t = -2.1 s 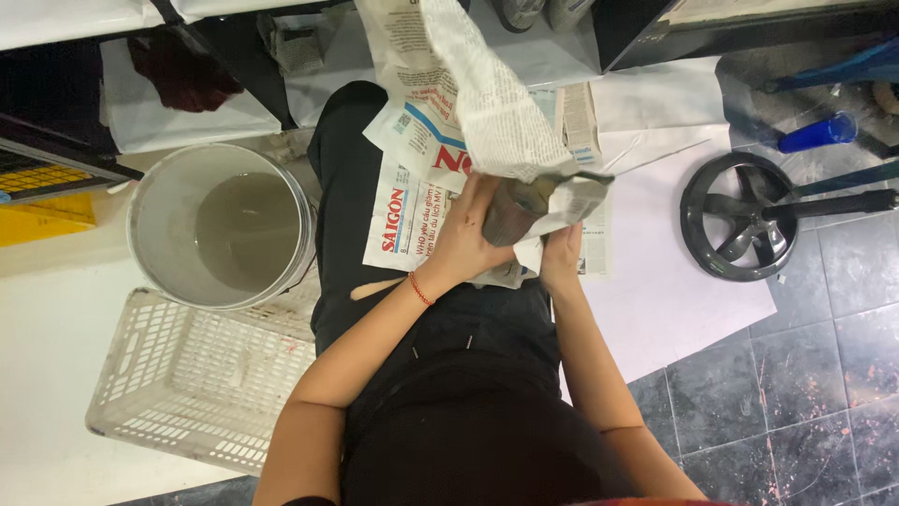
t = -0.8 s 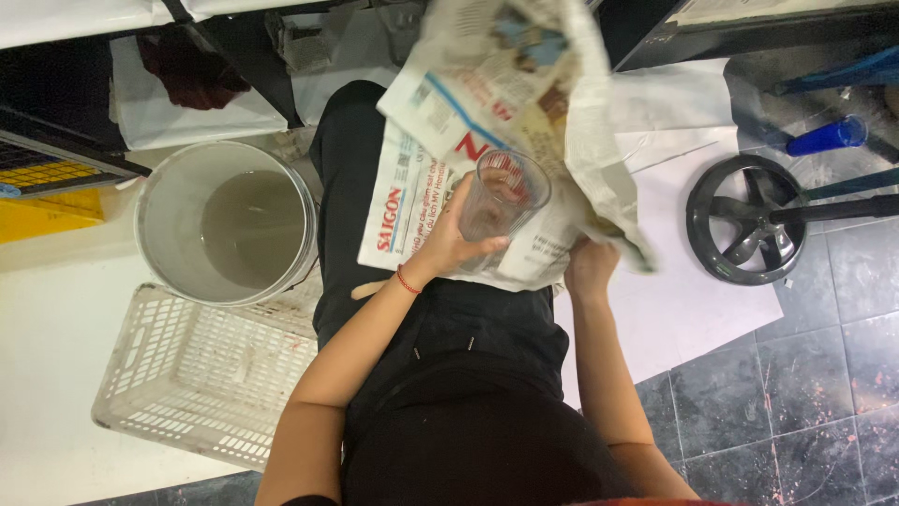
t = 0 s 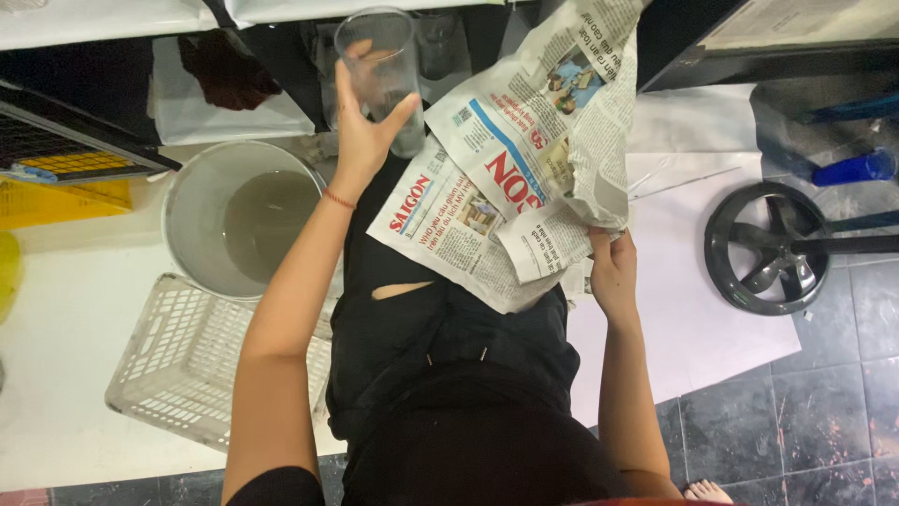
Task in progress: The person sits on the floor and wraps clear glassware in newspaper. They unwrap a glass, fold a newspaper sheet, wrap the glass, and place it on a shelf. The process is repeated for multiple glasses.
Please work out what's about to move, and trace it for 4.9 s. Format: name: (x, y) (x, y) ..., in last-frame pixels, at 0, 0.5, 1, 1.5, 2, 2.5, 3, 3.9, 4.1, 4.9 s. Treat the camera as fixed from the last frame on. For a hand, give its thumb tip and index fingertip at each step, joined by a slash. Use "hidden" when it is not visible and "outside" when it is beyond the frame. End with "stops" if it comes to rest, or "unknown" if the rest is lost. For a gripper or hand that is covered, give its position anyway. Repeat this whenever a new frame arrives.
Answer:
tall clear glass: (381, 77) (380, 53) (372, 38) (377, 30) (379, 38) stops
small newspaper sheet with red headline: (452, 232) (450, 237) (455, 265) (491, 321) (487, 329) (549, 325) (538, 315) (637, 225) (528, 213) (412, 181)
large newspaper sheet with blue-striped masthead: (548, 134) (513, 149) (481, 169) (472, 220) (472, 217) (465, 215) (468, 175) (391, 223) (371, 220) (422, 293)
left hand: (420, 103)/(367, 44) (406, 82)/(360, 19) (399, 58)/(331, 10) (405, 49)/(341, 7) (404, 50)/(347, 14) (421, 168)/(411, 148) (522, 240)/(511, 198) (513, 218)/(531, 188) (530, 274)/(540, 234) (487, 247)/(497, 212)
right hand: (597, 226)/(589, 212) (570, 232)/(564, 221) (569, 236)/(561, 222) (576, 252)/(562, 257) (558, 249)/(550, 252) (552, 240)/(547, 248) (553, 273)/(553, 254) (710, 229)/(735, 197) (617, 201)/(631, 172) (504, 195)/(509, 185)

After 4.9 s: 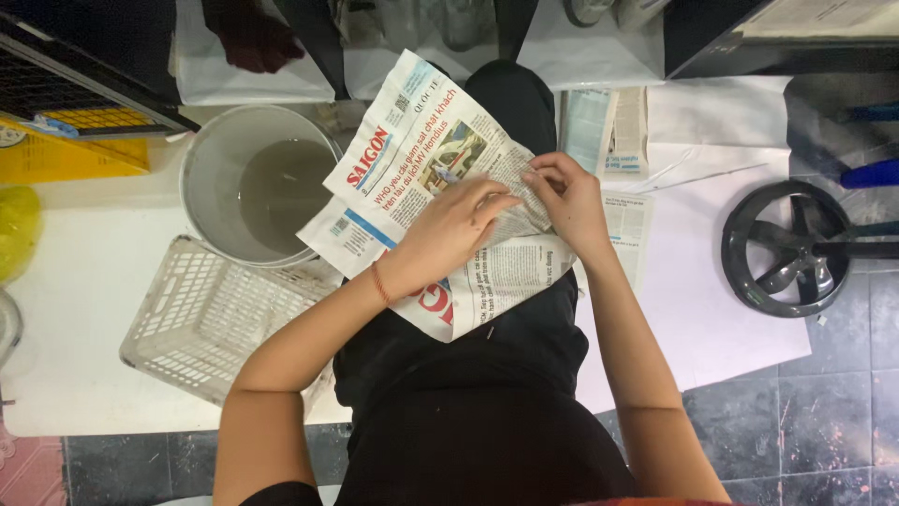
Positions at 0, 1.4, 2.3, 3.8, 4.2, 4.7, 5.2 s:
tall clear glass: (399, 22) (418, 64) (521, 207) (489, 215) (486, 235) stops
small newspaper sheet with red headline: (433, 157) (457, 174) (449, 154) (461, 143) stops
large newspaper sheet with blue-striped masthead: (435, 274) (385, 234) (391, 232) (372, 206) stops
left hand: (505, 231)/(518, 195) (481, 273)/(517, 279) (514, 295)/(533, 262) (454, 261)/(445, 217) (453, 271)/(449, 226) stops
right hand: (525, 177)/(531, 168) (462, 122)/(449, 105) (575, 231)/(568, 232) (521, 230)/(533, 221) (510, 248)/(491, 232) (527, 259)/(466, 231) (502, 248)/(472, 232)

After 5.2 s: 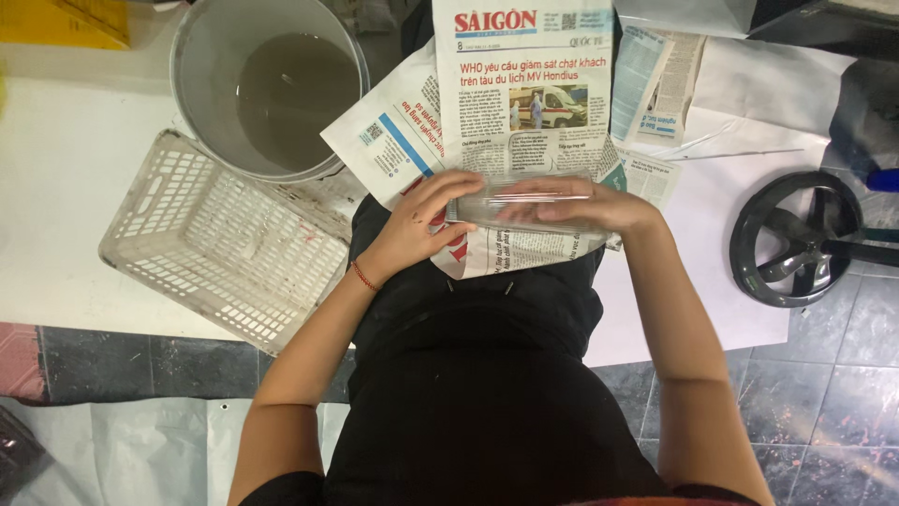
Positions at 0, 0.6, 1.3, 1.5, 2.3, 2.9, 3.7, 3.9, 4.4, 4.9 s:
tall clear glass: (523, 202) (520, 188) (516, 170) (515, 159) hidden hidden hidden hidden (547, 145) hidden
small newspaper sheet with red headline: (528, 101) (526, 109) (523, 104) (523, 99) (533, 96) (536, 96) (530, 92) (528, 49) (570, 131) (609, 127)
large newspaper sheet with blue-striped masthead: (400, 155) (400, 155) (400, 155) (400, 155) (400, 155) (400, 155) (400, 155) (472, 210) (475, 218) (475, 218)
left hand: (477, 237)/(482, 187) (479, 214)/(477, 165) (475, 189)/(468, 144) (475, 179)/(469, 154) (488, 194)/(484, 152) (492, 174)/(487, 112) (482, 157)/(469, 90) (492, 147)/(465, 89) (525, 194)/(498, 132) (496, 154)/(461, 86)
right hand: (536, 217)/(503, 193) (531, 223)/(540, 175) (541, 182)/(540, 144) (541, 170)/(547, 140) (502, 194)/(500, 131) (517, 173)/(506, 121) (528, 157)/(546, 97) (504, 183)/(503, 155) (485, 199)/(506, 154) (520, 190)/(543, 146)

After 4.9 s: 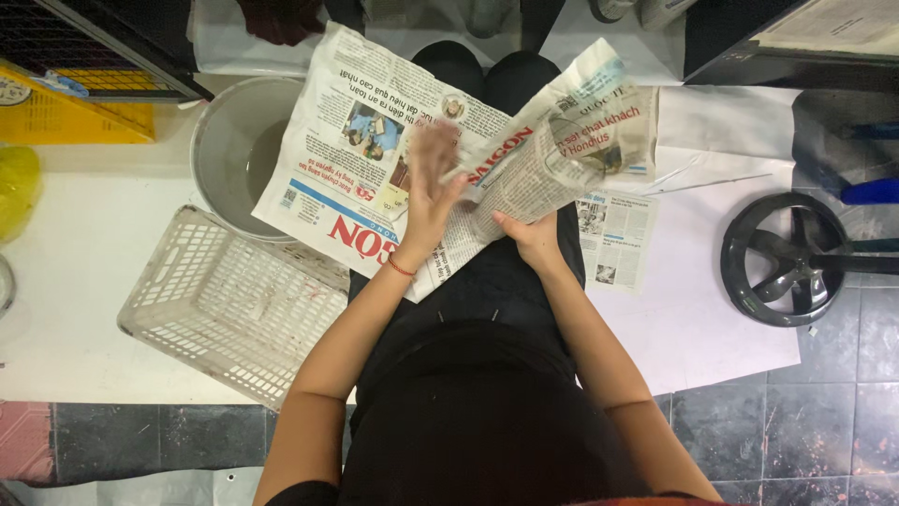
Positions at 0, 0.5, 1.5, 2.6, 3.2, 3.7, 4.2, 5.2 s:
small newspaper sheet with red headline: (562, 148) (554, 130) (502, 207) (494, 197) (490, 197) (492, 205) (503, 205) (636, 42)
large newspaper sheet with blue-striped masthead: (386, 162) (386, 162) (386, 162) (386, 162) (386, 162) (386, 162) (386, 162) (432, 163)
left hand: (467, 180)/(434, 127) (496, 206)/(503, 180) (482, 192)/(480, 185) (469, 168)/(468, 160) (494, 141)/(504, 97) (489, 135)/(506, 145) (488, 176)/(483, 158) (539, 167)/(529, 157)
right hand: (497, 214)/(515, 175) (506, 192)/(544, 160) (488, 238)/(494, 191) (486, 235)/(482, 191) (486, 238)/(483, 189) (485, 234)/(484, 189) (495, 218)/(487, 188) (586, 72)/(664, 41)

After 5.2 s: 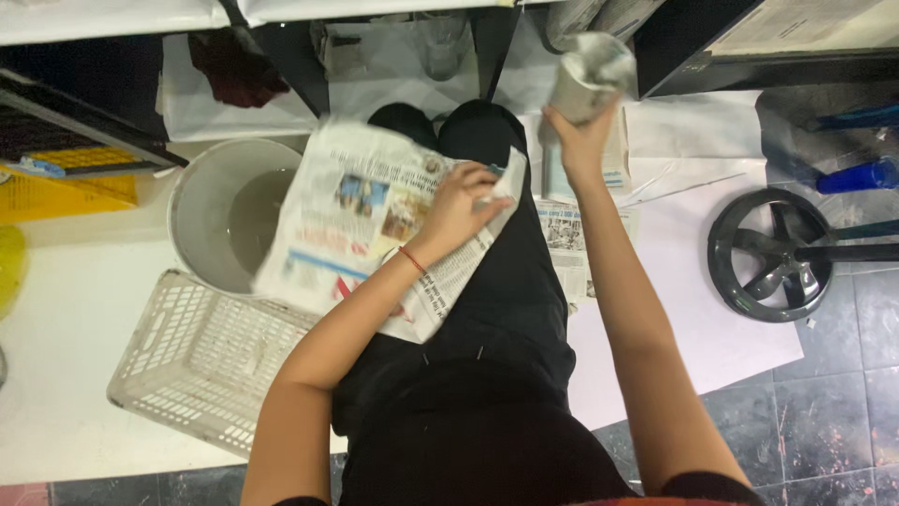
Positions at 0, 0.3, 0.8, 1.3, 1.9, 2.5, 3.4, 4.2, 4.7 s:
tall clear glass: (441, 46) (441, 46) (441, 46) (441, 46) (440, 82) (542, 177) (559, 225) (491, 267) (482, 263)
small newspaper sheet with red headline: (587, 80) (536, 47) (542, 45) (524, 42) (524, 42) hidden hidden hidden hidden
large newspaper sheet with blue-striped masthead: (386, 225) (381, 232) (374, 221) (373, 231) (368, 272) (399, 256) (494, 198) (479, 210) (479, 207)
left hand: (509, 206)/(499, 197) (494, 188)/(486, 179) (476, 178)/(473, 174) (457, 154)/(446, 160) (463, 208)/(444, 208) (519, 268)/(522, 234) (527, 315)/(562, 302) (486, 347)/(509, 336) (377, 274)/(388, 250)
right hand: (545, 111)/(615, 76) (509, 61)/(563, 28) (518, 50)/(543, 17) (457, 106)/(451, 77) (447, 120)/(449, 114) (544, 213)/(595, 192) (605, 247)/(616, 257) (545, 276)/(543, 285) (543, 266)/(545, 282)

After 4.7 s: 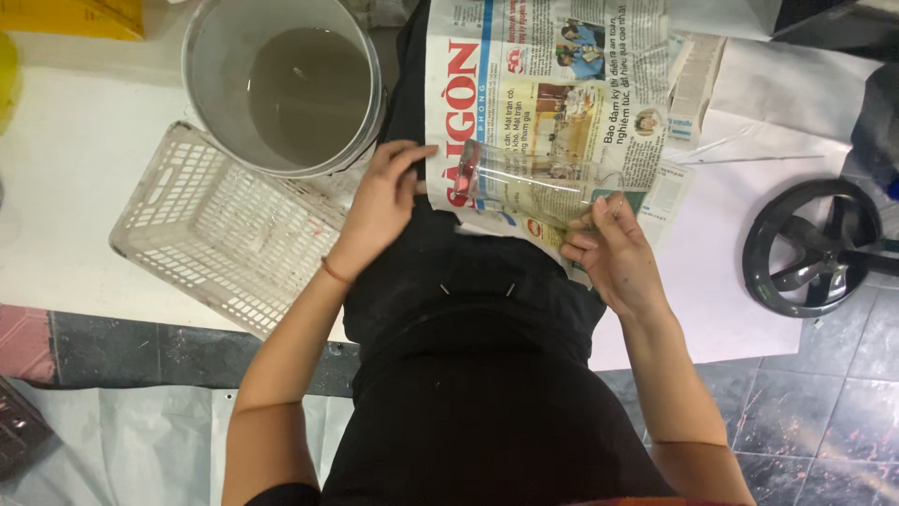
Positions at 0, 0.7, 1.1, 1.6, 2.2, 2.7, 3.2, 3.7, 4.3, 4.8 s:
tall clear glass: (534, 186) (504, 187) (497, 190) (495, 185) (495, 181) (490, 170) (482, 160) hidden hidden hidden
large newspaper sheet with blue-striped masthead: (545, 119) (541, 113) (547, 100) (535, 96) (532, 96) (530, 100) (532, 101) (538, 92) stops
left hand: (414, 176)/(430, 150) (432, 109)/(433, 71) (447, 268)/(472, 189) (442, 217)/(455, 169) (433, 195)/(425, 191) (431, 174)/(420, 175) (429, 160)/(424, 161) (454, 177)/(446, 144) (458, 197)/(462, 146) (458, 202)/(460, 111)
right hand: (602, 202)/(600, 220) (569, 198)/(565, 217) (554, 200)/(548, 220) (550, 213)/(572, 196) (537, 217)/(551, 214) (537, 195)/(557, 192) (485, 220)/(459, 196) (488, 178)/(464, 127) (499, 202)/(493, 134) (486, 201)/(476, 140)

